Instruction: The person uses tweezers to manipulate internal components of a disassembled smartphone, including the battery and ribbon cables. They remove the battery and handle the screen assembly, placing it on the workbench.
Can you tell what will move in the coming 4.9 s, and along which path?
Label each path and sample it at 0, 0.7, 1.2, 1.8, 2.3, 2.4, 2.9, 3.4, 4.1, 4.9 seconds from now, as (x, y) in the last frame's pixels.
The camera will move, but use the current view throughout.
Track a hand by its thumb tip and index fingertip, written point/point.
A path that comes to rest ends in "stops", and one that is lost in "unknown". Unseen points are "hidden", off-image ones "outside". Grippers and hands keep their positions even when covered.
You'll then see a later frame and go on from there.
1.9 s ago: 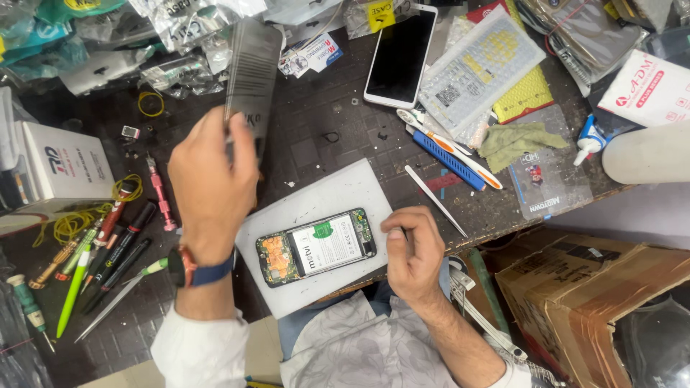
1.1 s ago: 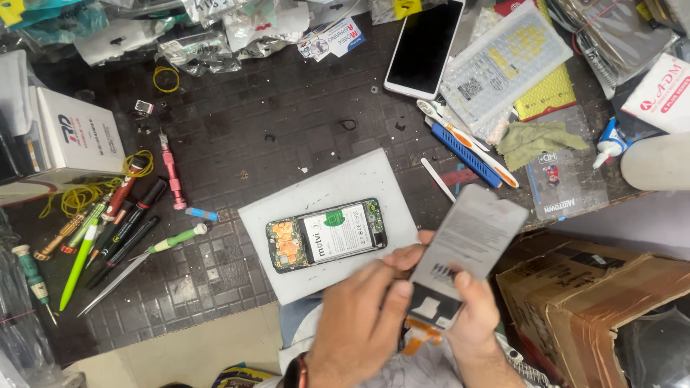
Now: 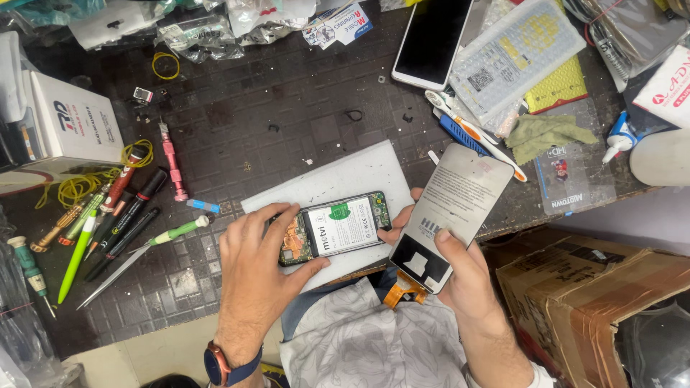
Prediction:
replacement screen with orange ribbon cable: (451, 219) (435, 207) (427, 202) (426, 202) (425, 202) (426, 202) (426, 201) (426, 201) (427, 199) (449, 198)
white-labelled phone battery: (341, 227) (341, 230) (341, 230) (341, 229) (341, 229) (341, 229) (343, 225) (301, 209) (277, 134) (274, 139)
left hand: (329, 266)/(296, 210) (329, 267)/(303, 205) (331, 256)/(298, 222) (323, 245)/(298, 235) (323, 239)/(297, 234) (326, 245)/(295, 228) (348, 255)/(335, 199) (326, 249)/(299, 182) (292, 161)/(261, 108) (306, 274)/(282, 200)
right hand: (443, 227)/(417, 193) (438, 213)/(401, 182) (436, 213)/(394, 181) (435, 212)/(394, 182) (436, 209)/(394, 181) (435, 208)/(395, 182) (438, 209)/(395, 181) (437, 207)/(395, 181) (439, 205)/(396, 181) (493, 195)/(422, 177)

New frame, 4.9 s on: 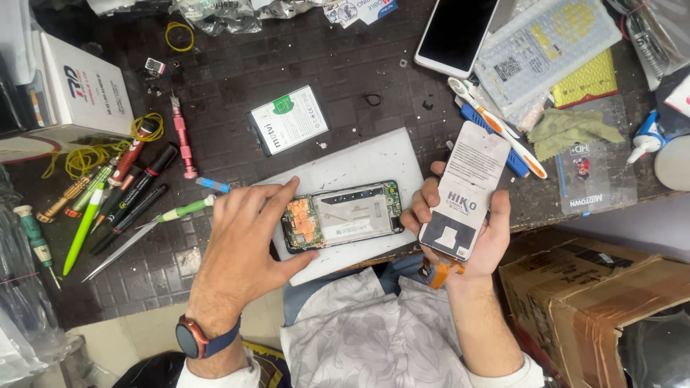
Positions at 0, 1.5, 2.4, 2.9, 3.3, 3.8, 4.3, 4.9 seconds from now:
replacement screen with orange ribbon cable: (465, 191) (506, 200) (407, 266) (529, 275) (499, 274) (526, 309) (521, 312) (553, 332)
disassembled phone chassis: (342, 217) (342, 201) (318, 175) (354, 208) (358, 207) stops
left hand: (313, 261)/(293, 183) (305, 197)/(273, 176) (276, 147)/(268, 158) (332, 172)/(318, 182) (335, 171)/(323, 186) stops
right hand: (511, 191)/(438, 168) (551, 219)/(494, 166) (440, 283)/(384, 222) (520, 309)/(538, 235) (469, 295)/(515, 236) (477, 323)/(549, 267) (466, 328)/(530, 268) (501, 348)/(564, 279)

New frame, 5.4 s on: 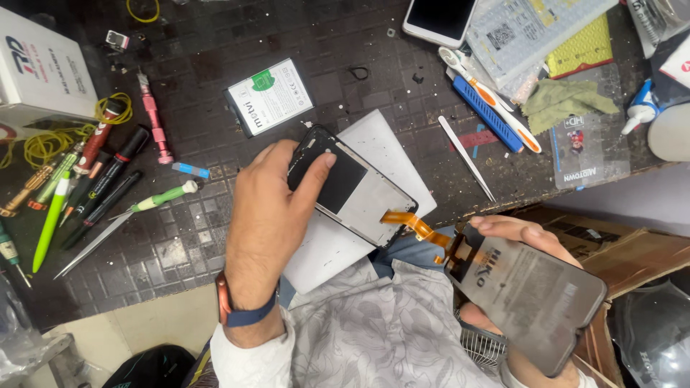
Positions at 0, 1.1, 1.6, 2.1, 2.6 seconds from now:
replacement screen with orange ribbon cable: (525, 297) (488, 267) (470, 270) (466, 267) (401, 223)
disassembled phone chassis: (351, 186) (383, 202) (383, 201) (386, 201) (377, 191)
left hand: (330, 155)/(311, 159) (383, 199)/(351, 183) (384, 196)/(352, 183) (386, 198)/(354, 185) (353, 183)/(346, 174)
right hand: (465, 315)/(530, 230) (426, 291)/(491, 205) (409, 294)/(479, 218) (405, 289)/(478, 216) (374, 237)/(432, 176)

